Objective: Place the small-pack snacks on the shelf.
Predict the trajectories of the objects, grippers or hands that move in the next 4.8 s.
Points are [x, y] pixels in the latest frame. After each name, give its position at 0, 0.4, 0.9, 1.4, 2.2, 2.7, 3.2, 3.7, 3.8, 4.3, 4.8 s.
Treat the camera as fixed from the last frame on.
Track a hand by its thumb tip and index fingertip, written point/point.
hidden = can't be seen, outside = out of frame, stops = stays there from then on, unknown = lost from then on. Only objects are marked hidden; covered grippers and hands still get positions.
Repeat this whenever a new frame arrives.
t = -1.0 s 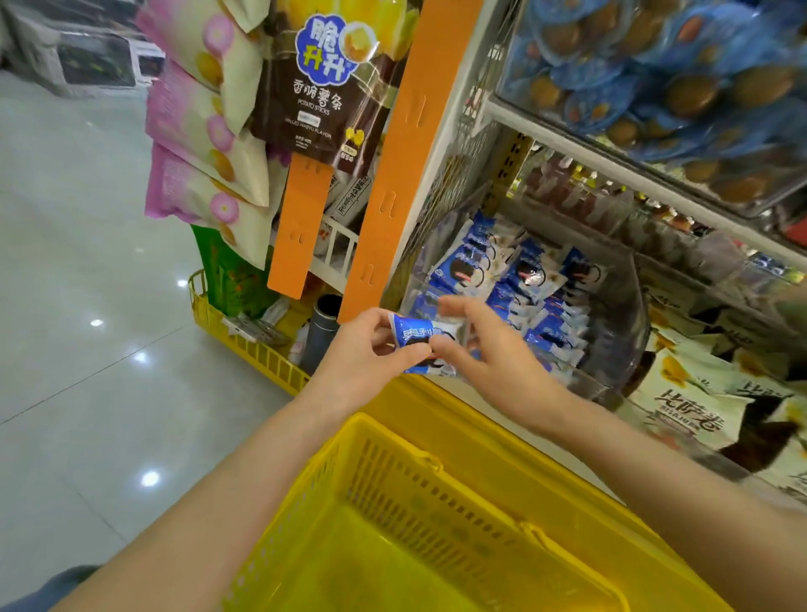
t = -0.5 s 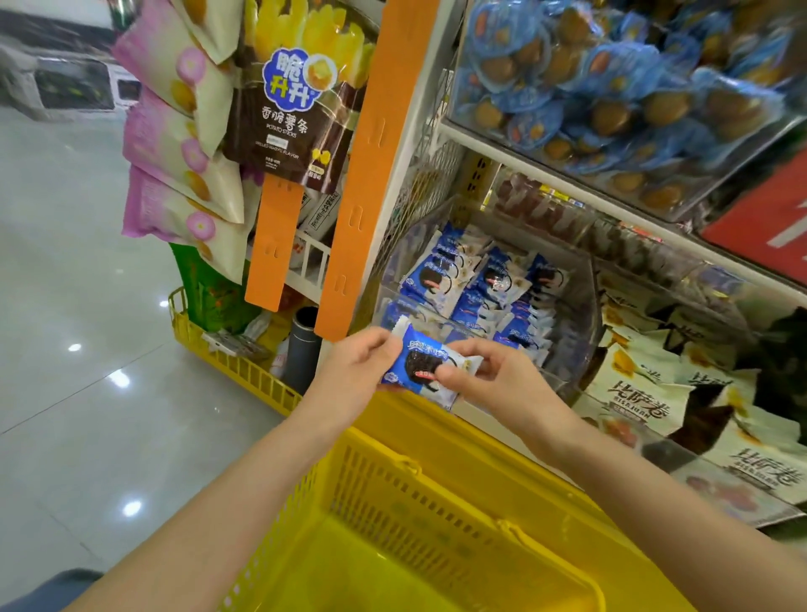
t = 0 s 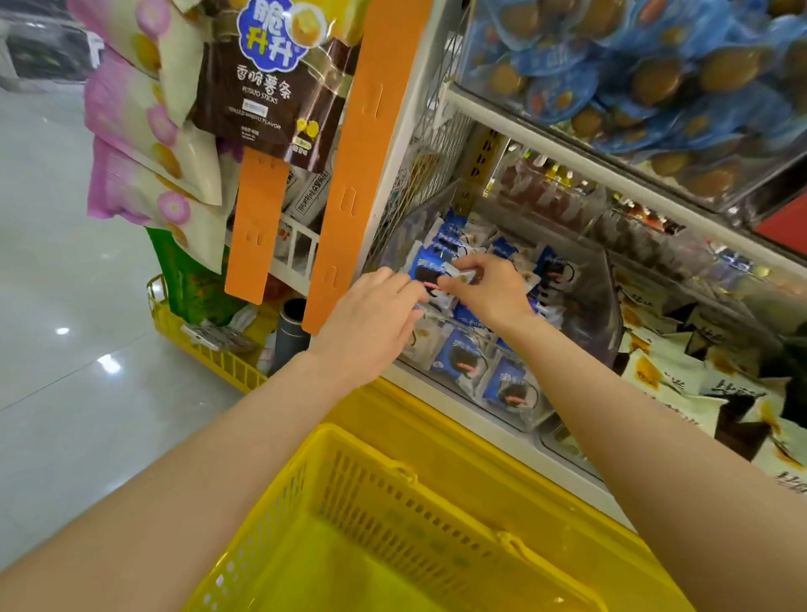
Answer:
blue and white Oreo mini pack: hidden hidden outside outside outside [359, 609] [328, 603] outside outside [343, 598] [405, 426]
blue and white Oreo mini pack: hidden hidden outside outside outside outside outside [308, 594] [303, 592] [327, 557] [379, 376]
blue and white Oreo mini pack: hidden hidden outside outside outside outside outside outside outside outside [491, 272]
left hand: [424, 301]/[430, 291] [427, 296]/[427, 294] [360, 469]/[361, 450] [238, 527]/[238, 517] outside [355, 606]/[349, 597] [344, 601]/[345, 606] [326, 590]/[298, 565] [322, 589]/[295, 564] [339, 547]/[322, 519] [388, 361]/[376, 327]
right hand: [437, 274]/[450, 263] [441, 271]/[447, 260] [460, 545]/[455, 516] outside outside/[397, 606] outside outside/[379, 584] outside outside outside [490, 272]/[500, 255]

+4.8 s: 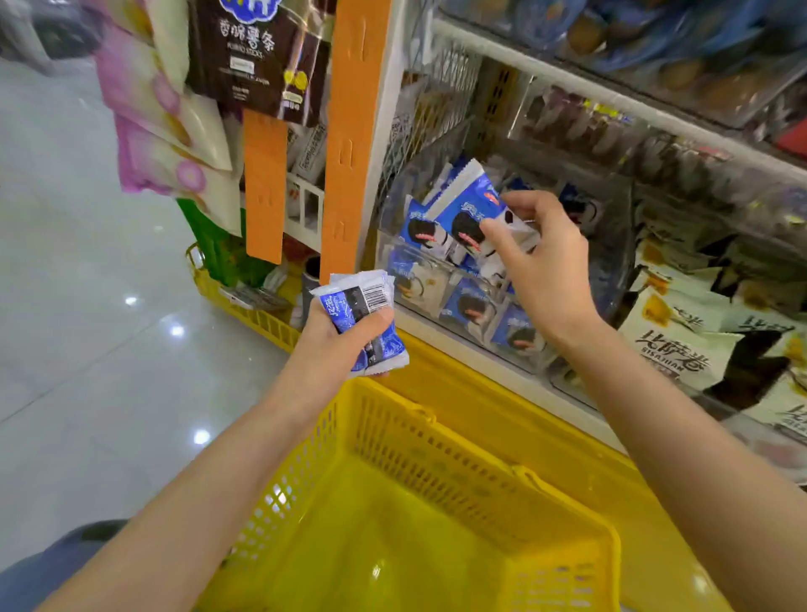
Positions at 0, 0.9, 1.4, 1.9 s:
blue and white Oreo mini pack: [382, 362] [535, 216] [542, 197] [586, 204]
blue and white Oreo mini pack: [362, 321] [501, 214] [506, 173] [540, 220]
blue and white Oreo mini pack: [477, 217] [411, 214] stops
left hand: [387, 310]/[377, 279] [518, 272]/[501, 214] [495, 213]/[496, 178] [520, 238]/[537, 216]
right hand: [485, 217]/[497, 198] [482, 270]/[474, 220] [522, 216]/[529, 201] [560, 210]/[558, 209]

